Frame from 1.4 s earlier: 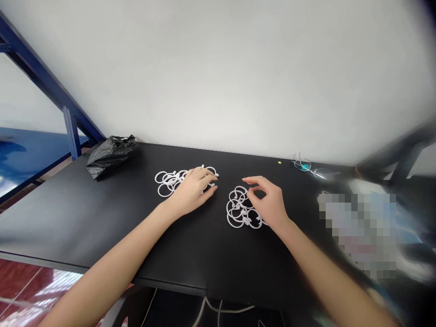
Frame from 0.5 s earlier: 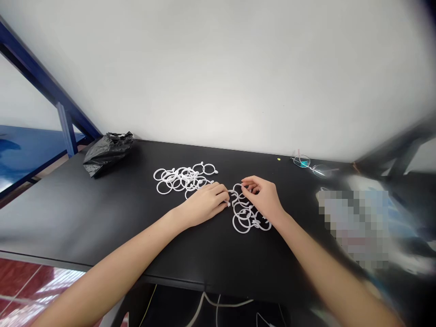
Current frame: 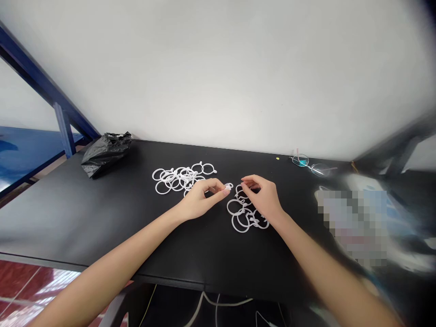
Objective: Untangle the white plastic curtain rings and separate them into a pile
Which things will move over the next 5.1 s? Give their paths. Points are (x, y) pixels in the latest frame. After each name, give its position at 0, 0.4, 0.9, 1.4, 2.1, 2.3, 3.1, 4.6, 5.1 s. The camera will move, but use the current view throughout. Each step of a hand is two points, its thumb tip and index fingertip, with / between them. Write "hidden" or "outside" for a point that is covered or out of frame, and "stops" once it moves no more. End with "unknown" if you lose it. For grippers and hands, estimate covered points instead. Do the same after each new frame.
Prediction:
white plastic curtain ring: (228, 188) (230, 192) (225, 188) (224, 184) (223, 186) (219, 182) (210, 183) hidden hidden
white plastic curtain ring: (234, 207) (234, 207) (234, 207) (234, 207) (234, 207) (234, 207) (234, 207) (222, 200) (222, 200)
left hand: (230, 191)/(226, 197) (233, 199)/(225, 202) (233, 200)/(229, 180) (228, 193)/(225, 177) (224, 194)/(223, 180) (220, 189)/(219, 176) (216, 187)/(216, 178) (224, 207)/(218, 208) (231, 200)/(227, 196)
right hand: (244, 183)/(241, 182) (236, 193)/(229, 189) (237, 189)/(233, 188) (240, 189)/(234, 189) (238, 189)/(233, 190) (241, 186)/(237, 182) (246, 189)/(239, 184) (245, 180)/(246, 180) (241, 185)/(235, 187)

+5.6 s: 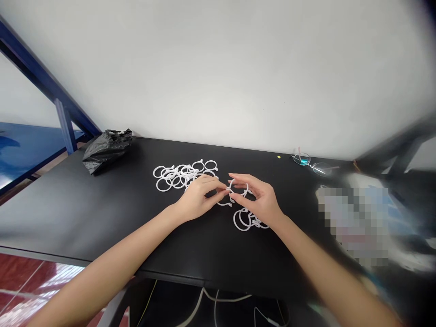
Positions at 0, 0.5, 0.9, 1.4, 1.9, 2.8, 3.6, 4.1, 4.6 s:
white plastic curtain ring: (238, 188) (240, 189) (235, 186) (205, 179) hidden hidden hidden hidden hidden
white plastic curtain ring: (223, 198) (223, 198) (223, 198) (223, 198) (223, 198) (221, 187) stops
left hand: (228, 192)/(227, 194) (228, 196)/(226, 199) (226, 190)/(225, 192) (209, 176)/(205, 180) (220, 189)/(219, 187) (226, 193)/(224, 186) (230, 196)/(228, 181) (228, 194)/(228, 184) (230, 196)/(227, 180)
right hand: (232, 196)/(231, 177) (232, 197)/(229, 184) (230, 197)/(230, 177) (237, 184)/(235, 178) (237, 187)/(234, 182) (232, 192)/(230, 183) (235, 190)/(231, 188) (236, 191)/(231, 192) (236, 190)/(240, 169)

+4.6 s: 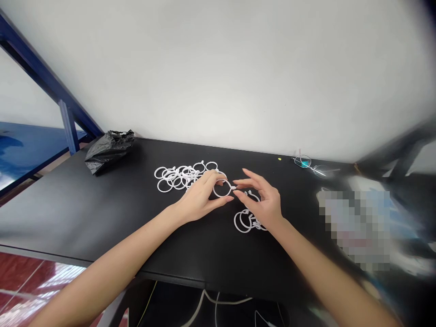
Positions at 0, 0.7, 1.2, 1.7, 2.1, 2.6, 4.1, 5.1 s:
white plastic curtain ring: (222, 187) (214, 190) (214, 190) hidden hidden hidden hidden hidden
white plastic curtain ring: (251, 198) (250, 198) (242, 191) (238, 187) (229, 188) (231, 191) (227, 193) (218, 189)
left hand: (231, 198)/(228, 182) (220, 192)/(218, 180) (227, 197)/(225, 184) (231, 190)/(230, 172) (238, 196)/(237, 190) (239, 201)/(236, 192) (233, 199)/(234, 188) (221, 194)/(224, 188)
right hand: (237, 191)/(241, 171) (242, 185)/(240, 187) (237, 188)/(241, 179) (236, 193)/(236, 179) (234, 201)/(233, 184) (236, 192)/(231, 188) (235, 195)/(233, 195) (236, 207)/(239, 214)

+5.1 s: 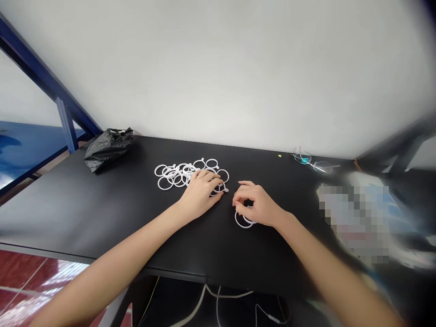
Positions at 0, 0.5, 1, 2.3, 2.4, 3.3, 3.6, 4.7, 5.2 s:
white plastic curtain ring: (243, 218) (235, 193) (238, 182) (244, 179) (248, 177) (236, 185) (228, 192) (214, 196) (216, 196)
white plastic curtain ring: hidden (245, 200) (240, 190) (233, 183) (228, 178) (235, 209) stops
left hand: (222, 191)/(224, 186) (223, 191)/(225, 185) (228, 187)/(232, 176) (235, 192)/(234, 195) (230, 183)/(228, 190) (234, 189)/(234, 199) (226, 180)/(224, 197) (218, 192)/(224, 194) (221, 192)/(220, 202)
right hand: (237, 204)/(239, 210) (231, 199)/(233, 193) (237, 188)/(236, 182) (243, 188)/(249, 169) (246, 184)/(250, 168) (236, 193)/(237, 175) (230, 198)/(229, 181) (229, 205)/(219, 199) (229, 206)/(221, 207)

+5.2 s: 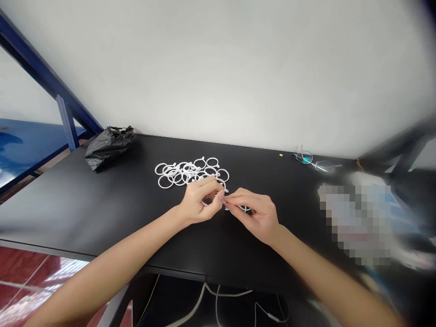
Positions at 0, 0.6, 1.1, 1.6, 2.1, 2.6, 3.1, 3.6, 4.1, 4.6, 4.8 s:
white plastic curtain ring: (236, 208) (236, 208) (236, 200) (239, 190) (233, 196) (233, 196) (222, 187) hidden hidden hidden hidden
white plastic curtain ring: (243, 200) (243, 200) (243, 200) (243, 200) (243, 200) (243, 200) (243, 200) (243, 188) (237, 188) (228, 183) (227, 183)
left hand: (222, 191)/(221, 201) (233, 193)/(223, 187) (229, 188)/(226, 181) (239, 212)/(241, 181) (241, 207)/(243, 197) (238, 207)/(246, 193) (223, 190)/(231, 179) (223, 188)/(227, 176) (238, 202)/(238, 178) (235, 191)/(234, 179) (234, 192)/(234, 178)
right hand: (230, 205)/(222, 206) (228, 201)/(230, 199) (231, 198)/(230, 198) (239, 192)/(235, 188) (238, 194)/(234, 195) (238, 195)/(233, 194) (235, 199)/(239, 189) (238, 190)/(236, 180) (242, 185)/(241, 181) (242, 187)/(239, 184) (242, 186)/(239, 184)

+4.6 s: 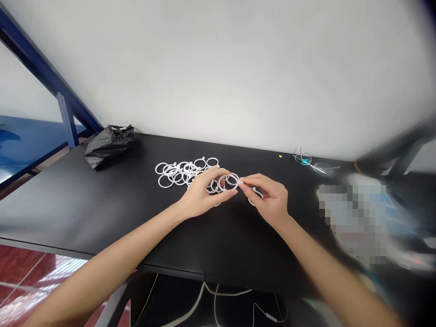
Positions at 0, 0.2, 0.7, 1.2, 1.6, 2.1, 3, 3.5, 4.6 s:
white plastic curtain ring: (228, 183) (228, 182) (228, 183) (224, 187) (228, 192) (228, 192) hidden hidden hidden
white plastic curtain ring: (255, 197) (255, 197) (255, 197) (255, 197) (253, 185) (240, 183) (235, 188) (224, 185) (224, 193)
left hand: (235, 190)/(234, 179) (234, 192)/(234, 178) (233, 190)/(233, 179) (229, 194)/(231, 179) (230, 197)/(230, 180) (237, 199)/(236, 171) (239, 199)/(241, 182) (234, 194)/(232, 178) (227, 186)/(226, 196)
right hand: (242, 186)/(239, 184) (242, 186)/(239, 184) (241, 187)/(239, 188) (249, 174)/(250, 185) (247, 184)/(248, 180) (239, 190)/(240, 179) (240, 191)/(239, 183) (238, 192)/(234, 189) (234, 194)/(231, 191)

